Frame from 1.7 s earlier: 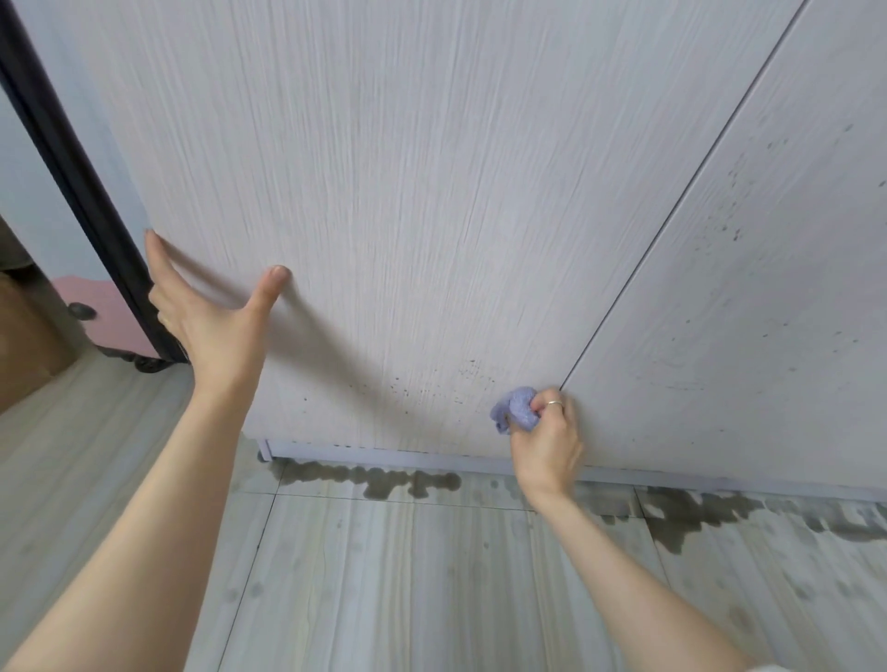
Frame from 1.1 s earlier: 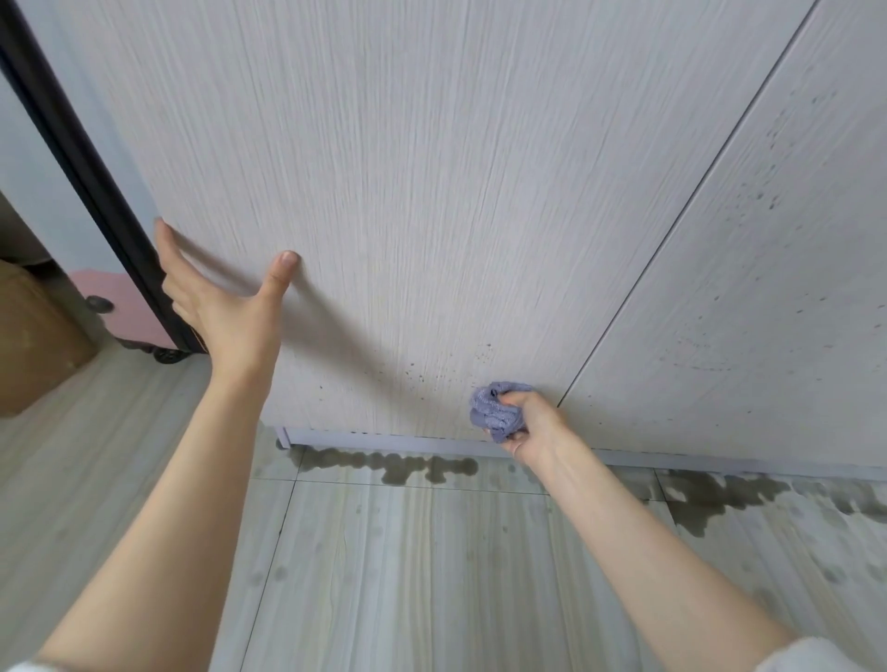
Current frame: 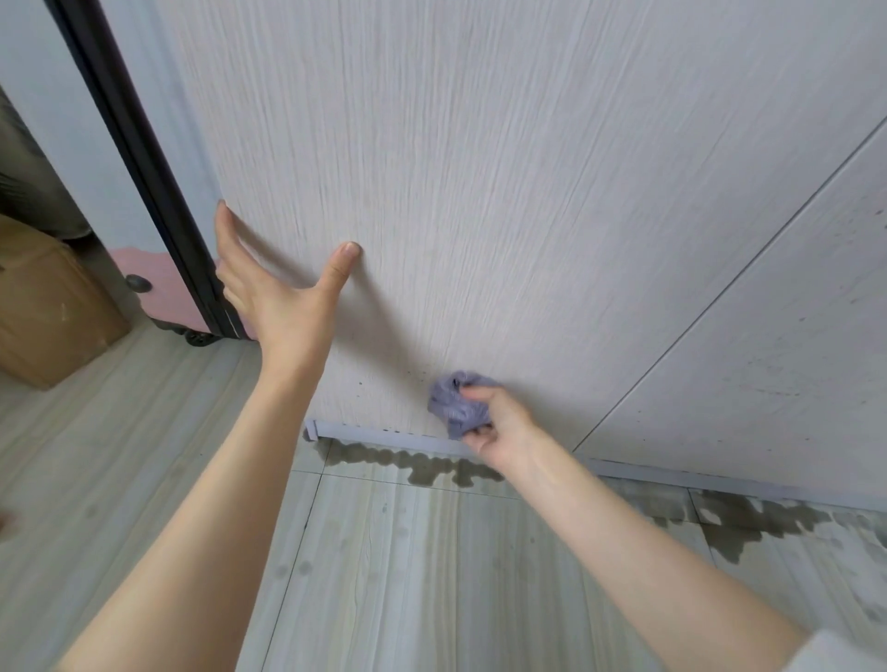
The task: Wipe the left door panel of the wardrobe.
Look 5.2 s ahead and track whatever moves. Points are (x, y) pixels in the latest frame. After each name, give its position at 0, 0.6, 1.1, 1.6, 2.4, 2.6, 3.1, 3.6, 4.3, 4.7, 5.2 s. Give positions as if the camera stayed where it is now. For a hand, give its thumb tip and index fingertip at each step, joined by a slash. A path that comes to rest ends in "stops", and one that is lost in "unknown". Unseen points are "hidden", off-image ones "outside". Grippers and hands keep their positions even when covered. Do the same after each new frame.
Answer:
purple cleaning cloth: (460, 403) (433, 361) (388, 344) (344, 340) (337, 229) (329, 268) (288, 297) (248, 265) (291, 418) (373, 427) (393, 427)
left hand: (350, 239)/(223, 205) (245, 248)/(244, 240) (246, 252)/(249, 247) (245, 251)/(245, 248) (237, 256)/(251, 250) (231, 253)/(253, 245) (210, 243)/(253, 245) (172, 209)/(242, 231) (257, 297)/(273, 315) (254, 309)/(265, 314) (251, 318)/(263, 326)
right hand: (459, 407)/(460, 389) (422, 359)/(429, 352) (379, 345)/(381, 338) (337, 344)/(342, 334) (329, 223)/(329, 237) (321, 262)/(328, 272) (286, 291)/(296, 296) (244, 258)/(250, 262) (296, 422)/(299, 408) (377, 428)/(379, 418) (397, 428)/(386, 413)

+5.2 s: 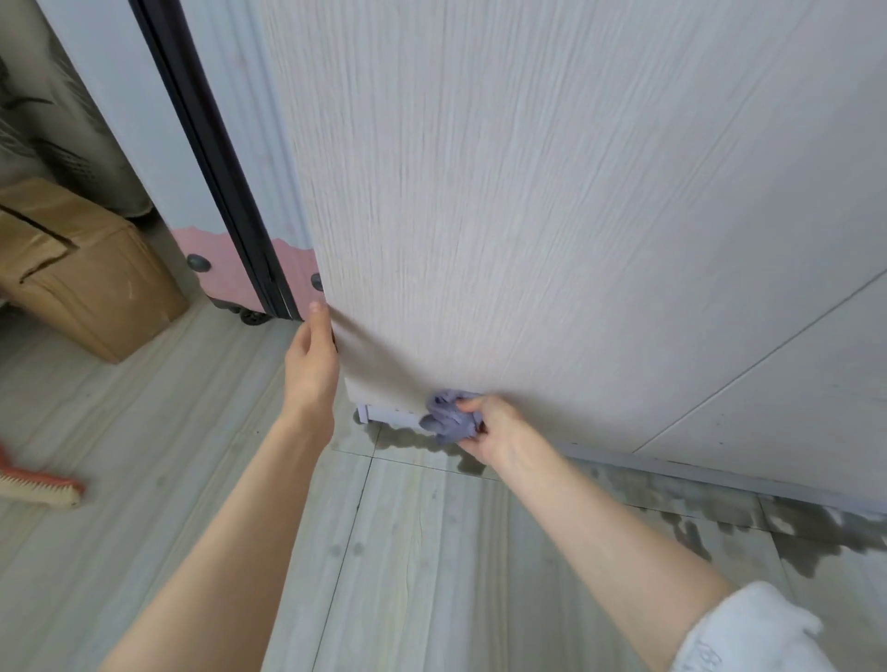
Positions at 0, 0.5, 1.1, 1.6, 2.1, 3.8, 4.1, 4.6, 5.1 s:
purple cleaning cloth: (450, 416) (594, 449) (610, 395) (483, 470) (572, 503) (436, 424) (363, 410) (365, 382) (395, 278)
left hand: (314, 299)/(323, 307) (322, 311)/(316, 305) (355, 349)/(323, 338) (472, 430)/(476, 447) (484, 488)/(477, 455) (339, 404)/(367, 328) (325, 402)/(355, 333) (300, 352)/(322, 315) (286, 297)/(325, 291)
right hand: (454, 417)/(445, 401) (591, 456)/(589, 440) (617, 390)/(618, 379) (490, 473)/(486, 448) (561, 492)/(563, 486) (431, 425)/(451, 416) (367, 423)/(381, 408) (357, 386)/(347, 361) (379, 268)/(363, 259)

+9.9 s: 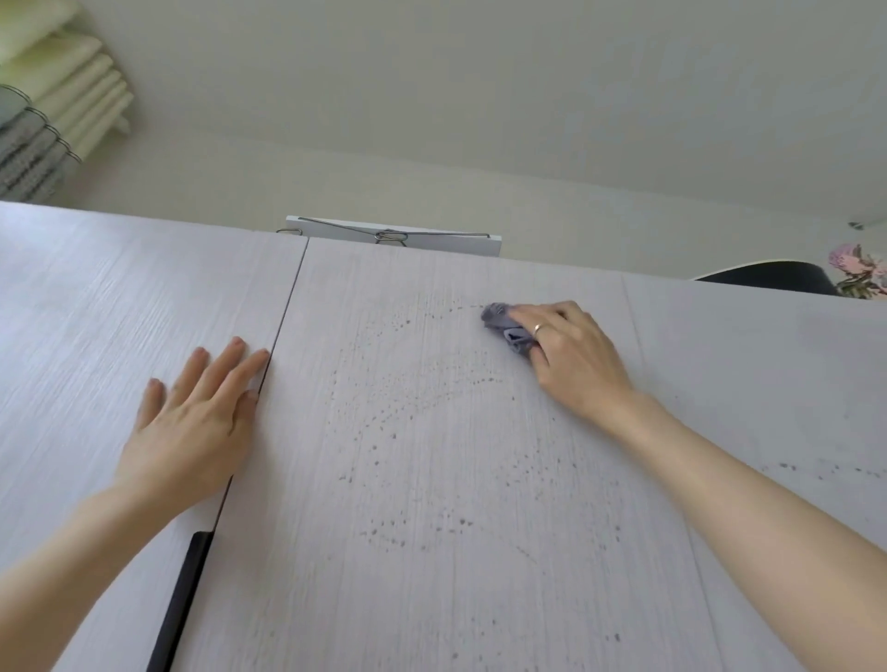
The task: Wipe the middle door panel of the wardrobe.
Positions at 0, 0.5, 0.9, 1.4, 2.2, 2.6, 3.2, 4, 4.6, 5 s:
purple cleaning cloth: (510, 327) (503, 357) (515, 311) (391, 337) (394, 261) (344, 281) (322, 360) (484, 330) (539, 349) (596, 355)
left hand: (243, 387)/(259, 341) (248, 386)/(263, 340) (247, 386)/(261, 337) (253, 387)/(252, 333) (252, 392)/(242, 340) (250, 403)/(240, 348) (231, 434)/(223, 373) (239, 447)/(235, 390) stops
right hand: (537, 335)/(511, 296) (507, 377)/(496, 356) (509, 315)/(523, 283) (394, 347)/(398, 317) (393, 271)/(404, 253) (351, 292)/(350, 269) (325, 372)/(324, 338) (483, 344)/(482, 310) (545, 368)/(539, 330) (606, 373)/(590, 332)

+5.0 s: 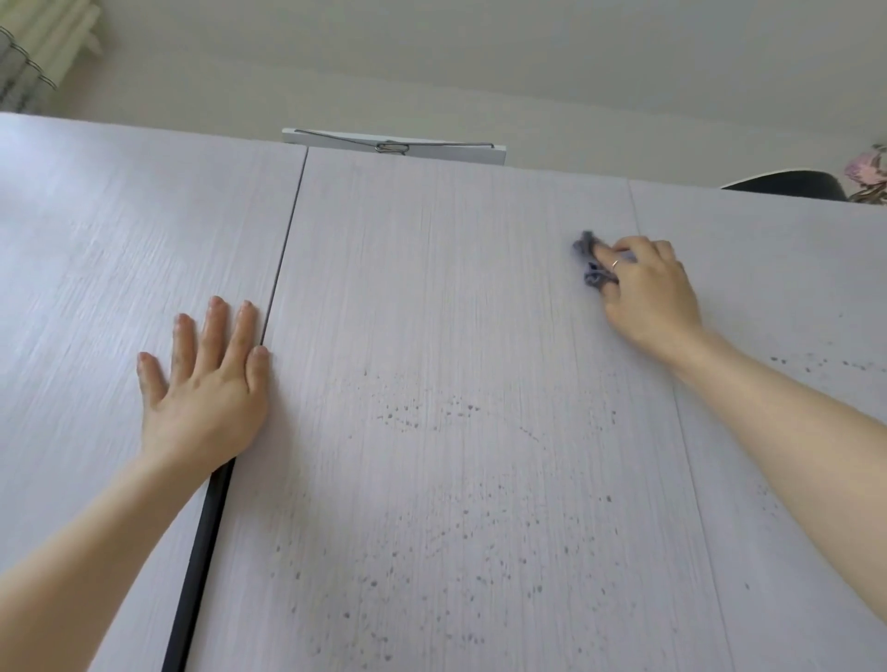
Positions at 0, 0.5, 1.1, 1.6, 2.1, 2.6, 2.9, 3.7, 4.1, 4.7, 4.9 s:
purple cleaning cloth: (597, 260) (599, 323) (598, 353) (439, 415) (325, 457) (310, 395) (289, 363) (323, 378) (309, 481) (346, 520) (370, 584)
left hand: (253, 345)/(246, 298) (251, 347)/(247, 301) (242, 376)/(247, 329) (240, 378)/(242, 328) (243, 383)/(244, 330) (232, 390)/(239, 337) (226, 405)/(227, 349) (210, 450)/(214, 391) (211, 470)/(211, 411) (189, 557)/(185, 488) (188, 561)/(184, 494)
right hand: (607, 277)/(593, 238) (599, 336)/(582, 302) (598, 382)/(595, 341) (450, 450)/(440, 406) (349, 479)/(329, 452) (331, 415)/(312, 376) (313, 381)/(297, 343) (337, 397)/(317, 362) (353, 496)/(322, 476) (372, 551)/(349, 516) (419, 596)/(375, 574)

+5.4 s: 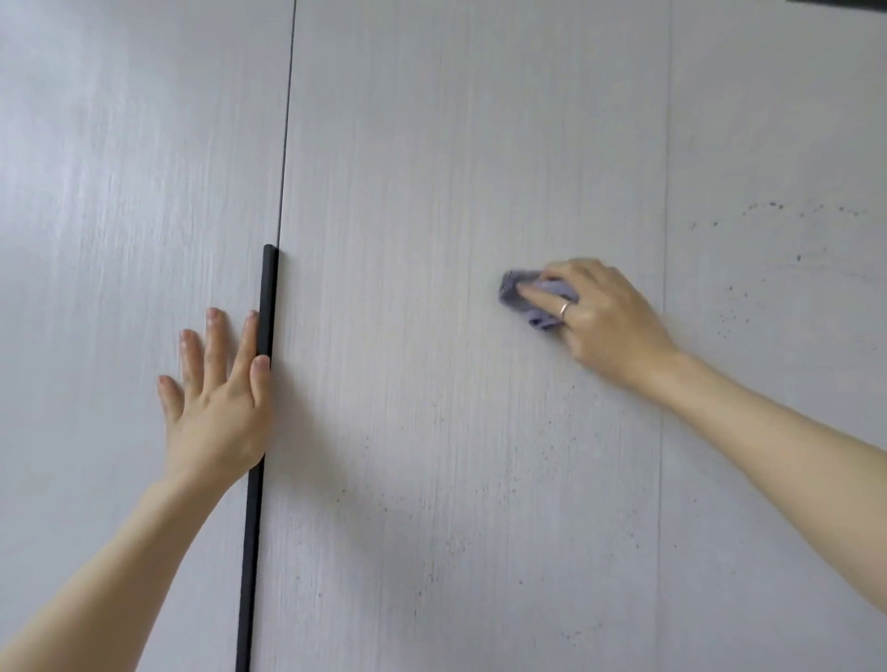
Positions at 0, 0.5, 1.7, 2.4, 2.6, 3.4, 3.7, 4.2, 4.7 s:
purple cleaning cloth: (536, 298) (584, 308) (530, 473) (507, 354) (413, 455) (287, 429) (303, 527) (451, 553) (609, 292)
left hand: (256, 358)/(249, 309) (260, 357)/(249, 307) (260, 378)/(250, 331) (260, 384)/(251, 336) (261, 385)/(252, 337) (252, 401)/(255, 347) (248, 411)/(253, 355) (249, 417)/(251, 358) (248, 419)/(248, 364)
right hand: (559, 314)/(532, 288) (600, 315)/(584, 300) (536, 497)/(523, 462) (507, 385)/(501, 342) (439, 457)/(413, 439) (311, 440)/(293, 413) (336, 516)/(321, 524) (484, 565)/(446, 547) (646, 309)/(614, 284)

